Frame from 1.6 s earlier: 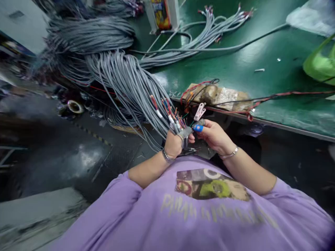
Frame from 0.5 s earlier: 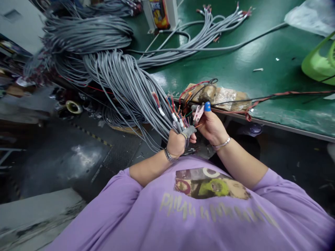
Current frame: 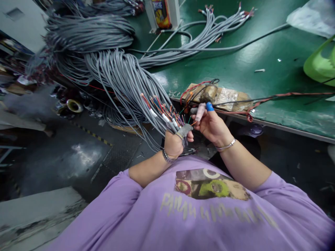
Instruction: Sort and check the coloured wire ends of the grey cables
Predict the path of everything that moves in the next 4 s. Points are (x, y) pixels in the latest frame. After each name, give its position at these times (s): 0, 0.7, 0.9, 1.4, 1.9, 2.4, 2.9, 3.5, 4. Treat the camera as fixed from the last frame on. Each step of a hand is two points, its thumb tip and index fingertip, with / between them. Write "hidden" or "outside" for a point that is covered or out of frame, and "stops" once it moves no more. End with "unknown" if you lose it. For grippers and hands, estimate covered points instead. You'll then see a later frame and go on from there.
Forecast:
bunch of grey cables with coloured wire ends: (167, 121) (175, 119) (173, 119) (168, 123) (181, 124) (176, 122) (174, 123) (171, 123) (174, 122)
left hand: (191, 123)/(189, 131) (196, 123)/(193, 131) (195, 123)/(193, 131) (190, 128)/(191, 130) (199, 142)/(197, 131) (196, 136)/(194, 133) (193, 136)/(188, 138) (191, 131)/(187, 134) (192, 134)/(188, 138)
right hand: (209, 98)/(196, 112) (207, 99)/(197, 110) (210, 99)/(197, 111) (214, 108)/(207, 118) (191, 138)/(192, 135) (198, 127)/(203, 126) (189, 131)/(193, 130) (192, 134)/(199, 135) (190, 131)/(192, 129)

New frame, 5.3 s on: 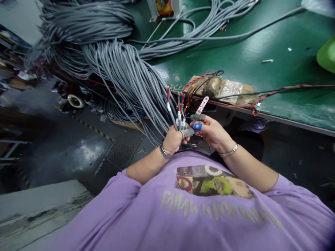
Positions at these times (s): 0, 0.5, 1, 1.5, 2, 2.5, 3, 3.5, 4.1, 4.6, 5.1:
bunch of grey cables with coloured wire ends: (178, 117) (175, 117) (181, 119) (186, 121) (177, 117) (177, 118) (174, 117) (179, 115) (182, 107) (187, 104) (187, 106)
left hand: (196, 130)/(188, 135) (193, 128)/(188, 133) (195, 133)/(190, 136) (198, 136)/(191, 139) (194, 130)/(187, 135) (194, 129)/(188, 134) (192, 127)/(187, 134) (194, 129)/(187, 136) (195, 126)/(189, 126) (197, 123)/(192, 124) (198, 125)/(195, 124)
right hand: (194, 126)/(194, 119) (194, 127)/(198, 121) (193, 127)/(197, 119) (191, 127)/(194, 121) (197, 127)/(197, 121) (195, 125)/(196, 121) (193, 127)/(195, 122) (195, 126)/(197, 120) (204, 102)/(201, 110) (213, 92)/(197, 104) (215, 94)/(196, 104)

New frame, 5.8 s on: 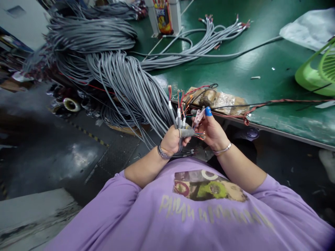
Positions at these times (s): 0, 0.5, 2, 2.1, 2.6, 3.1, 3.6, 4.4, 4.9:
bunch of grey cables with coloured wire ends: (178, 116) (182, 115) (180, 118) (180, 117) (175, 122) (179, 124) (178, 126) (178, 116) (174, 121)
left hand: (196, 131)/(189, 135) (199, 130)/(192, 134) (199, 129)/(191, 137) (200, 128)/(191, 137) (195, 134)/(188, 139) (197, 135)/(189, 142) (197, 137)/(190, 140) (197, 130)/(190, 134) (195, 133)/(188, 138)
right hand: (206, 105)/(196, 114) (204, 105)/(197, 115) (206, 104)/(196, 115) (207, 104)/(196, 115) (211, 109)/(194, 121) (193, 130)/(193, 129) (193, 128)/(196, 130) (204, 105)/(196, 114) (212, 102)/(197, 114)

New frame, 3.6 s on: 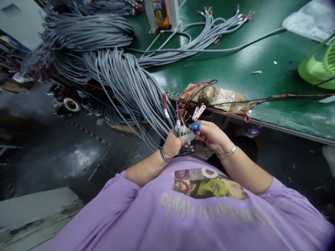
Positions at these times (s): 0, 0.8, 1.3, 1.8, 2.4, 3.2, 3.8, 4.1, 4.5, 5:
bunch of grey cables with coloured wire ends: (177, 124) (176, 114) (173, 118) (174, 117) (176, 119) (172, 117) (175, 116) (176, 114) (174, 117) (171, 124)
left hand: (196, 135)/(189, 138) (196, 127)/(189, 132) (194, 130)/(186, 136) (195, 126)/(190, 131) (195, 128)/(189, 134) (193, 125)/(187, 131) (194, 126)/(189, 132) (196, 123)/(189, 131) (193, 126)/(188, 134) (191, 131)/(186, 136)
right hand: (192, 126)/(195, 128) (203, 102)/(195, 111) (211, 99)/(196, 111) (208, 101)/(195, 112) (208, 99)/(195, 111) (205, 100)/(196, 111) (205, 100)/(197, 110) (206, 100)/(196, 111) (205, 102)/(196, 111) (209, 111)/(194, 122)

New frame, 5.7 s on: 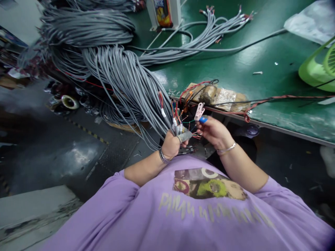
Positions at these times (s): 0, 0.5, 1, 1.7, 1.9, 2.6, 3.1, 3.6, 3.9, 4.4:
bunch of grey cables with coloured wire ends: (174, 123) (176, 123) (174, 123) (171, 117) (173, 116) (173, 119) (182, 123) (176, 121) (179, 122) (169, 122)
left hand: (193, 133)/(186, 139) (194, 132)/(188, 138) (192, 130)/(188, 136) (193, 126)/(187, 132) (195, 124)/(188, 131) (193, 127)/(187, 134) (200, 136)/(192, 142) (194, 129)/(192, 137) (196, 134)/(193, 140) (189, 127)/(188, 132)
right hand: (199, 120)/(201, 121) (191, 129)/(194, 129) (192, 129)/(195, 130) (206, 106)/(198, 116) (207, 105)/(200, 115) (212, 106)/(196, 119) (191, 128)/(193, 132) (193, 127)/(196, 129) (190, 127)/(194, 130) (192, 127)/(198, 130)

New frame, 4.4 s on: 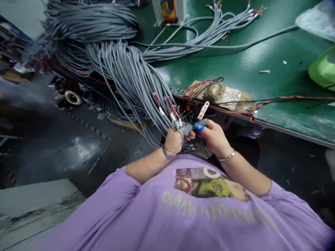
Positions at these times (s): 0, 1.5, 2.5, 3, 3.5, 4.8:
bunch of grey cables with coloured wire ends: (172, 120) (181, 113) (180, 114) (174, 117) (177, 115) (176, 117)
left hand: (192, 125)/(190, 130) (198, 126)/(192, 125) (199, 125)/(191, 129) (196, 125)/(190, 129) (198, 122)/(192, 127) (196, 126)/(192, 135)
right hand: (195, 126)/(200, 129) (215, 95)/(199, 108) (212, 98)/(198, 108) (211, 99)/(199, 109) (211, 98)/(199, 109) (197, 129)/(199, 127)

